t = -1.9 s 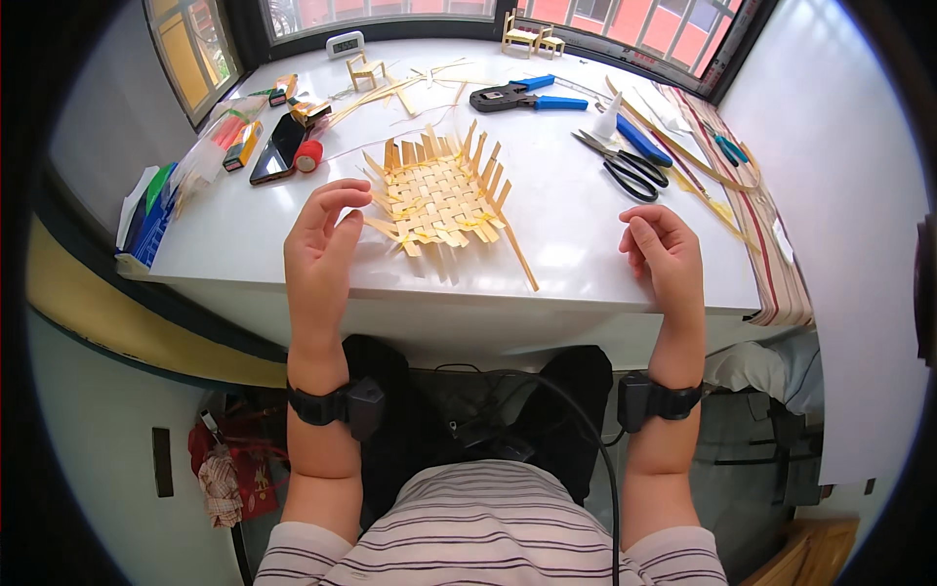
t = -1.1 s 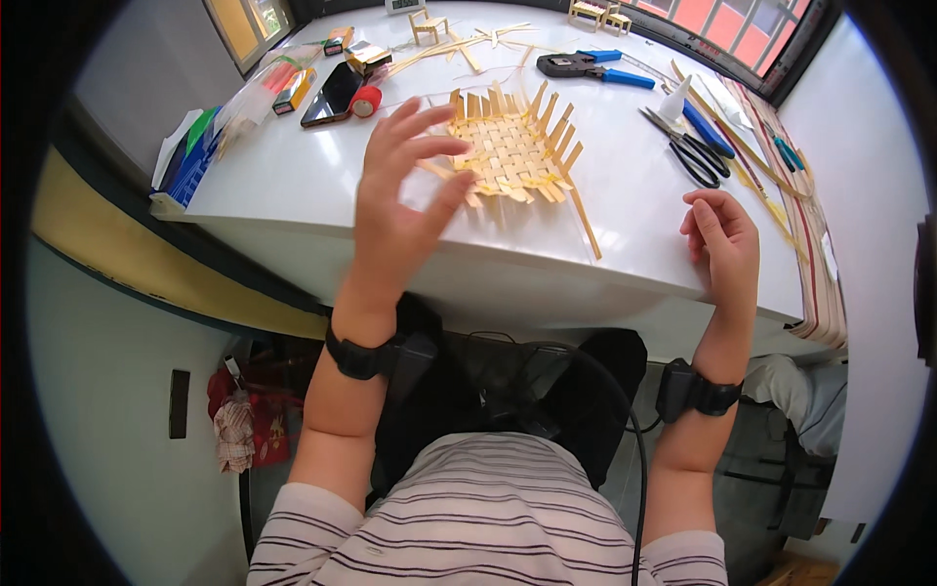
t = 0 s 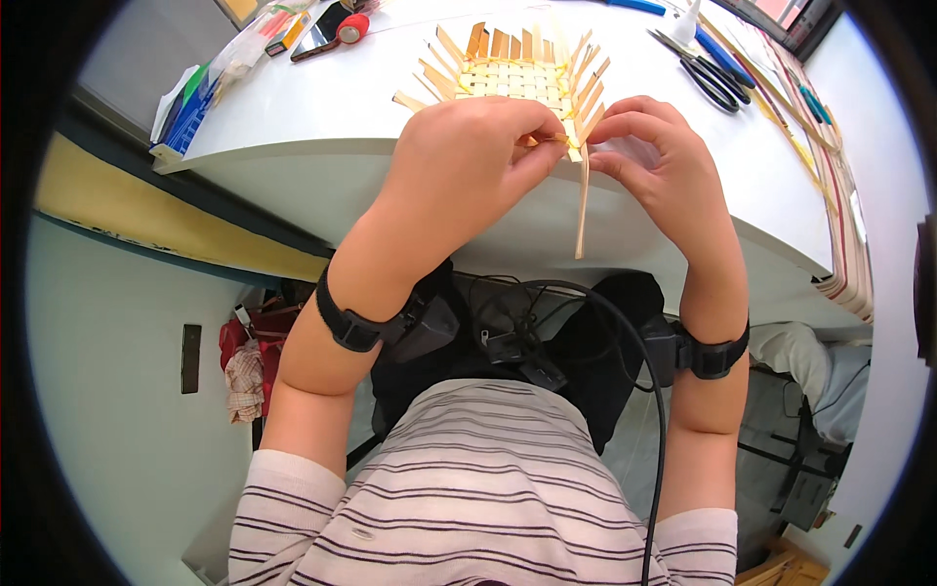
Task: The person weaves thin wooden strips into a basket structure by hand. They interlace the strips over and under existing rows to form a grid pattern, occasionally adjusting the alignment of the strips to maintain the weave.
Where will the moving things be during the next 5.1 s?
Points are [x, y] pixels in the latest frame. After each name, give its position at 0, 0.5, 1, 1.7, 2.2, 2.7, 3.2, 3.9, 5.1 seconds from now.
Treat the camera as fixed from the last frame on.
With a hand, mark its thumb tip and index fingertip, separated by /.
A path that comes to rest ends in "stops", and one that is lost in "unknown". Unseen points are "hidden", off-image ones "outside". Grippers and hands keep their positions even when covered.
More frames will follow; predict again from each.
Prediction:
short bamboo strip ends: [583, 211] [577, 220] [569, 220] [526, 206] [578, 215] [531, 209] [491, 207] hidden hidden
left hand: [553, 148]/[544, 136] [559, 165]/[553, 146] [566, 130]/[549, 120] [564, 130]/[542, 121] [566, 131]/[542, 118] [568, 132]/[543, 121] [568, 141]/[543, 124] [553, 155]/[547, 139] [551, 160]/[547, 140]
right hand: [594, 159]/[597, 141] [589, 164]/[601, 147] [585, 164]/[596, 145] [573, 155]/[593, 147] [589, 164]/[595, 154] [577, 156]/[594, 150] [571, 152]/[589, 146] [580, 144]/[582, 139] [581, 146]/[580, 129]

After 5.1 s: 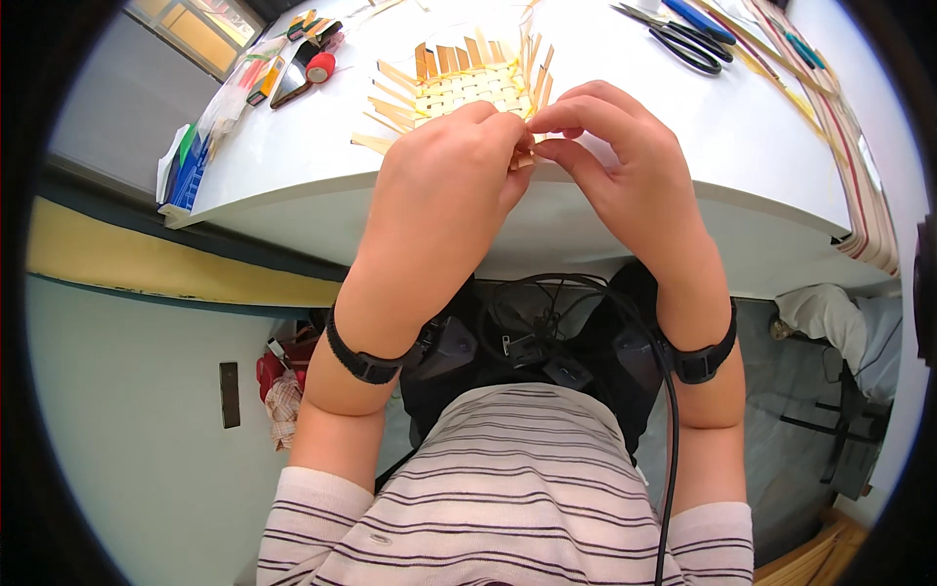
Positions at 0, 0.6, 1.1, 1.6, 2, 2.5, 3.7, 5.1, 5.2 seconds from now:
short bamboo strip ends: hidden hidden [558, 212] [551, 222] [555, 214] [548, 212] [517, 229] [554, 220] [556, 217]
left hand: [523, 164]/[514, 145] [539, 172]/[518, 148] [541, 209]/[524, 150] [533, 200]/[529, 153] [538, 227]/[534, 151] [553, 256]/[531, 155] [544, 168]/[523, 160] [530, 192]/[531, 150] [530, 177]/[530, 150]
right hand: [549, 144]/[543, 128] [553, 152]/[552, 141] [578, 176]/[576, 162] [574, 197]/[563, 172] [573, 193]/[559, 151] [555, 194]/[553, 172] [535, 226]/[521, 204] [590, 174]/[590, 159] [577, 162]/[580, 149]

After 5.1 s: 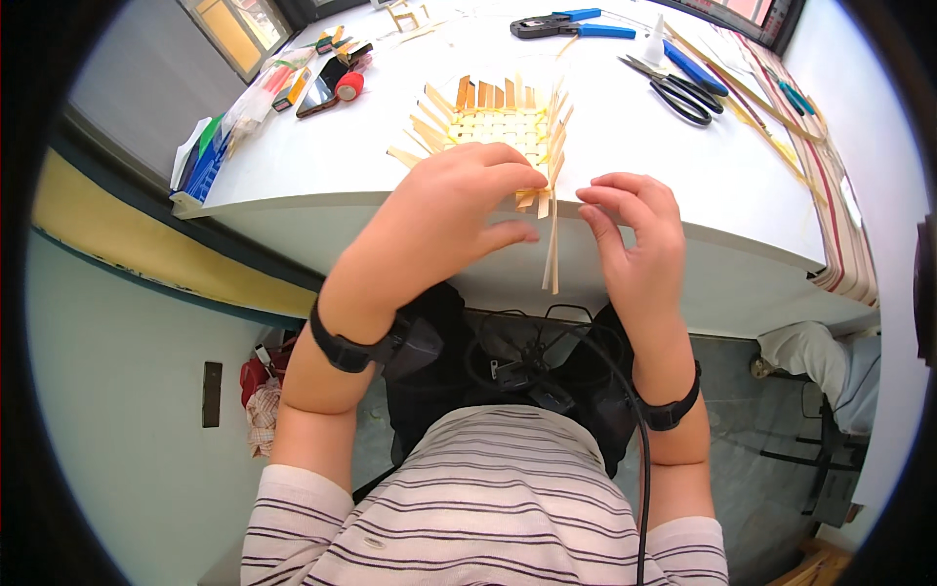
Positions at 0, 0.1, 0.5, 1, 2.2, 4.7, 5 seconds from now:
short bamboo strip ends: [553, 249] [554, 247] [551, 245] [514, 244] [569, 248] [565, 204] [569, 229]
left hand: [534, 223]/[538, 186] [535, 210]/[537, 186] [537, 188]/[532, 179] [542, 185]/[528, 179] [543, 181]/[526, 179] [532, 200]/[527, 193] [533, 201]/[527, 193]
right hand: [586, 211]/[588, 198] [576, 200]/[580, 189] [565, 193]/[567, 183] [554, 199]/[568, 187] [576, 205]/[568, 191] [574, 206]/[581, 204] [577, 248]/[586, 240]

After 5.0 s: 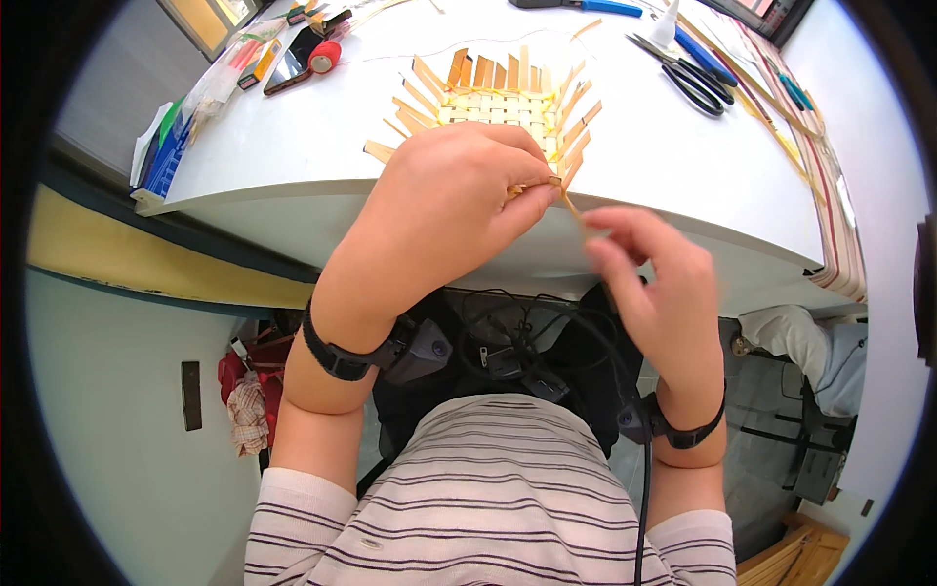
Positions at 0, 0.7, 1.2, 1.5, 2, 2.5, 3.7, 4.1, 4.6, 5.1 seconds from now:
short bamboo strip ends: [583, 223] [543, 260] [533, 251] [527, 245] [517, 235] [539, 197] [555, 214] [551, 242] [318, 92] hidden
left hand: [546, 191]/[537, 181] [541, 189]/[536, 179] [537, 187]/[534, 180] [544, 194]/[534, 175] [501, 272]/[541, 200] [525, 202]/[546, 219] [545, 206]/[548, 249] [549, 250]/[539, 277] [321, 104]/[332, 106] [415, 68]/[394, 47]
right hand: [593, 245]/[600, 236] [563, 222]/[568, 202] [553, 206]/[569, 186] [559, 206]/[571, 186] [561, 199]/[565, 185] [599, 185]/[603, 169] [575, 161]/[556, 156] [578, 155]/[556, 161] [606, 137]/[571, 82] [695, 136]/[687, 108]

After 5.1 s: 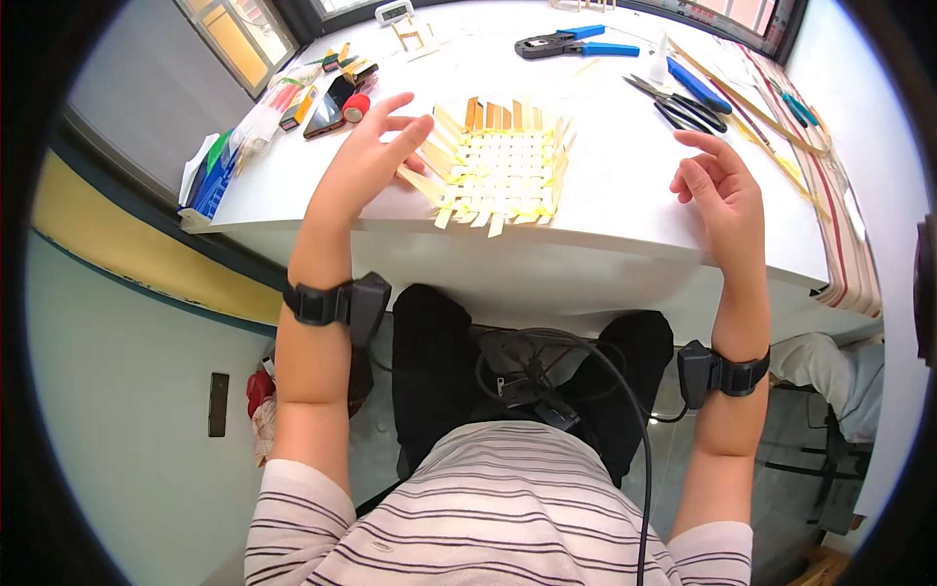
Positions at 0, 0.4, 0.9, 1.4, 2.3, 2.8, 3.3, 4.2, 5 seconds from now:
woven bamboo strip basket: [501, 170] [496, 149] [483, 147] [492, 137] [491, 130] [503, 137] [517, 144] [529, 146] [531, 145]
left hand: [428, 123]/[413, 101] [426, 133]/[440, 104] [419, 126]/[433, 97] [473, 75]/[502, 67] [496, 176]/[488, 145] [466, 159]/[461, 140] [557, 168]/[516, 153] [541, 166]/[512, 160] [534, 179]/[511, 172]
right hand: [679, 167]/[671, 141] [668, 173]/[661, 150] [669, 177]/[660, 157] [671, 173]/[660, 158] [681, 167]/[674, 154] [623, 199]/[627, 177] [607, 242]/[603, 230] [603, 201]/[599, 201] [582, 203]/[564, 176]

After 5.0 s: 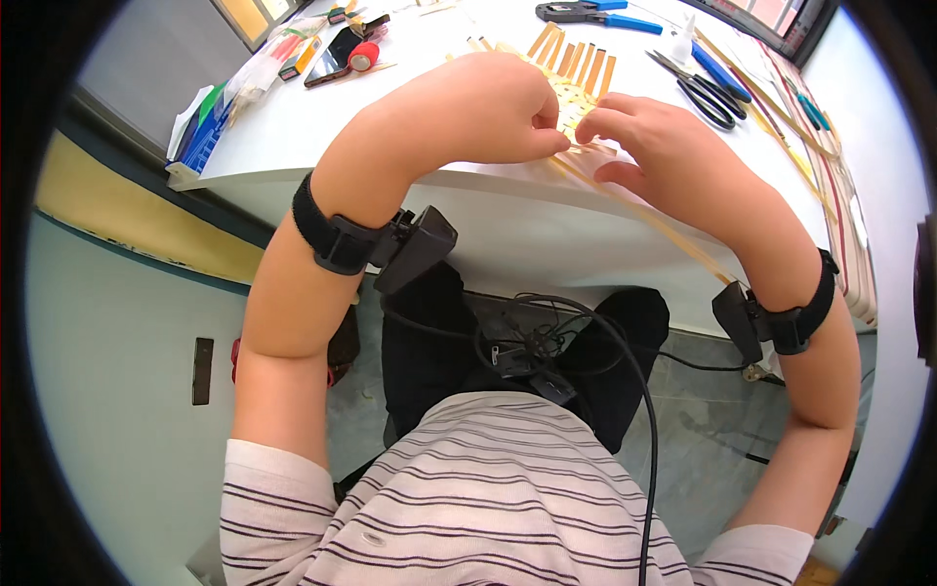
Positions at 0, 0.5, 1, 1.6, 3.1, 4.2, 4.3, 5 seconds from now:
left hand: [558, 139]/[532, 131] [546, 142]/[533, 133] [542, 140]/[532, 133] [570, 165]/[532, 133] [552, 143]/[533, 132] [527, 145]/[524, 137] [528, 144]/[525, 136] [551, 129]/[530, 125]
right hand: [604, 169]/[588, 139] [607, 178]/[582, 147] [585, 181]/[570, 147] [564, 133]/[568, 123] [598, 201]/[584, 182] [577, 150]/[591, 146] [578, 150]/[591, 146] [576, 148]/[592, 128]

